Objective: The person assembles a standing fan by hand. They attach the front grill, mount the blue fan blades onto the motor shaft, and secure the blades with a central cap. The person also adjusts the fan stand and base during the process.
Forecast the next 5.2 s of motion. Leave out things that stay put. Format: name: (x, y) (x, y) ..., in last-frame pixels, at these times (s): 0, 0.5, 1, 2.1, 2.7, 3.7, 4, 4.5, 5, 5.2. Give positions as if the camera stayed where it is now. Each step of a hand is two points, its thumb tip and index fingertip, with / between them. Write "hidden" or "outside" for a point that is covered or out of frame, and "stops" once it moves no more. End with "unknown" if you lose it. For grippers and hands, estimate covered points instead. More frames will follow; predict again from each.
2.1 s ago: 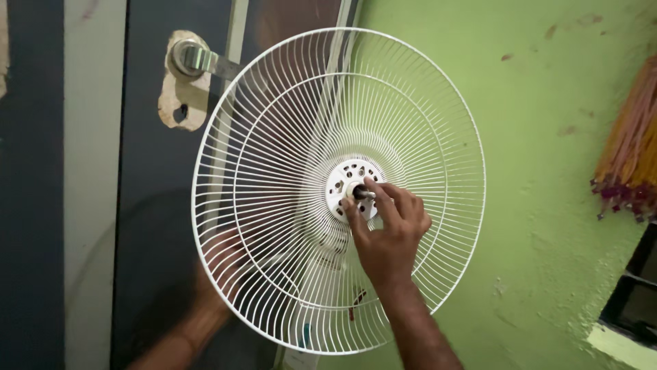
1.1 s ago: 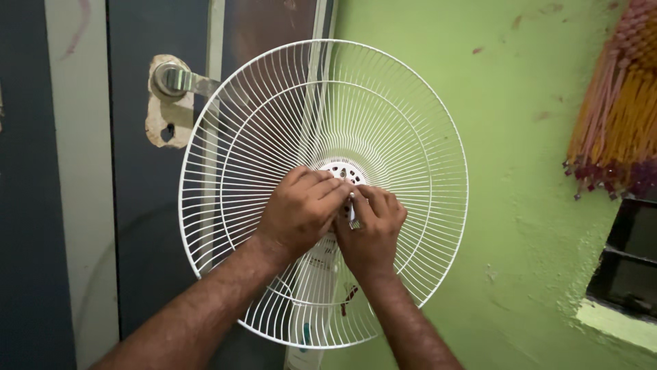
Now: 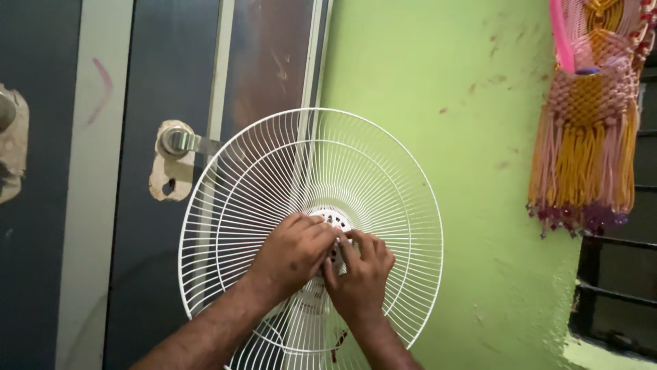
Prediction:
left hand: (327, 247)/(335, 230) (328, 249)/(336, 230) (334, 248)/(337, 231) (344, 252)/(343, 229) (352, 254)/(345, 222) (464, 344)/(468, 308) outside outside outside outside
right hand: (325, 257)/(339, 230) (329, 255)/(342, 230) (332, 258)/(345, 231) (339, 258)/(351, 230) (345, 261)/(358, 228) (480, 331)/(504, 303) outside unknown

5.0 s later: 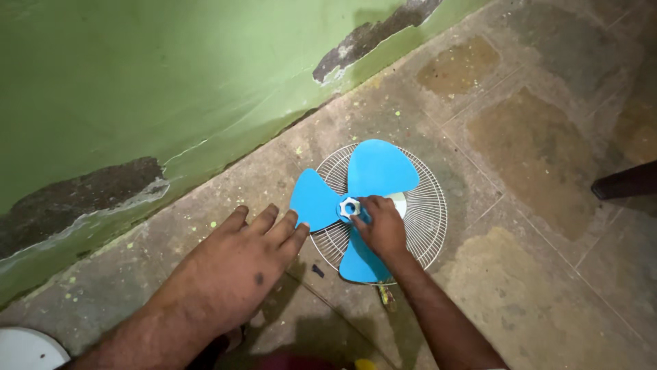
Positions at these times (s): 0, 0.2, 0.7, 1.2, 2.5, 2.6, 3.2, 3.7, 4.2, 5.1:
white plastic locking nut: (349, 209) (350, 208) (297, 185) hidden hidden hidden hidden hidden hidden hidden
left hand: (242, 307)/(297, 226) (249, 293)/(293, 219) (214, 276)/(231, 203) unknown
right hand: (355, 219)/(361, 201) (349, 222)/(356, 199) (300, 202)/(303, 171) unknown

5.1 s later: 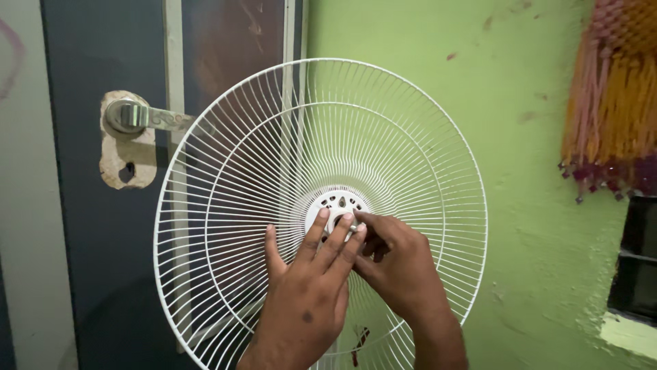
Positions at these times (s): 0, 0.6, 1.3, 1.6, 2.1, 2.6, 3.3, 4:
left hand: (343, 275)/(357, 230) (344, 281)/(353, 236) (335, 281)/(322, 232) (335, 281)/(322, 232) (340, 284)/(323, 229) stops
right hand: (351, 252)/(356, 216) (355, 251)/(362, 222) (357, 253)/(362, 217) (357, 254)/(365, 232) (351, 251)/(360, 219) (349, 262)/(364, 214) (341, 251)/(365, 238) (337, 253)/(365, 231)

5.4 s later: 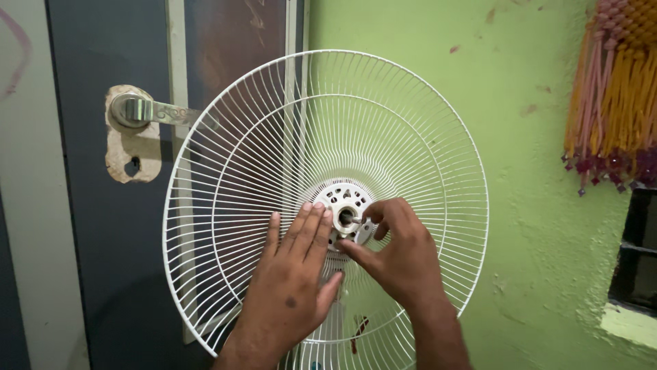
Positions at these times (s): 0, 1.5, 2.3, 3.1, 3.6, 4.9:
left hand: (341, 277)/(326, 215) (342, 281)/(329, 219) (343, 286)/(326, 216) (344, 287)/(326, 218) (346, 289)/(326, 220) (343, 294)/(329, 220)
right hand: (345, 245)/(373, 216) (339, 236)/(372, 228) (343, 238)/(368, 227) (342, 239)/(371, 230) (351, 240)/(367, 218) (334, 235)/(367, 230)

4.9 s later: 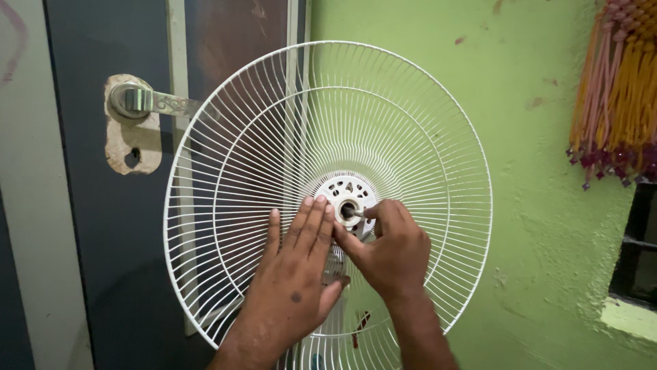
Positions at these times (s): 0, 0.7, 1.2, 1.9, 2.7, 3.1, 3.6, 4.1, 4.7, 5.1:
right hand: (335, 225)/(369, 220) (342, 232)/(369, 212) (348, 237)/(373, 200) (346, 237)/(375, 210) (334, 229)/(368, 216) (346, 235)/(364, 199) (334, 229)/(369, 220) (350, 241)/(362, 192) (337, 229)/(369, 219) (349, 240)/(372, 195)

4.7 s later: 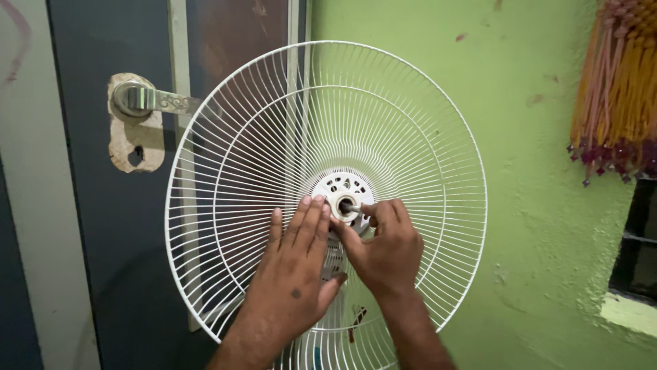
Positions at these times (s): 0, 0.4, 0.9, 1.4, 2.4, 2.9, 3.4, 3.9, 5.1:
white wire rear fan grill: (333, 203) (334, 207) (336, 209) stops
left hand: (343, 281)/(326, 211) (346, 282)/(327, 215) (347, 285)/(329, 216) (348, 286)/(330, 218) (352, 291)/(337, 218) (354, 292)/(340, 221) (355, 291)/(336, 222) (352, 295)/(337, 222) (350, 301)/(338, 223)
right hand: (335, 223)/(365, 213) (347, 233)/(368, 190) (343, 228)/(366, 203) (341, 227)/(374, 217) (350, 232)/(376, 206) (360, 232)/(366, 196) (354, 227)/(370, 202) (348, 232)/(368, 210) (344, 228)/(368, 199)

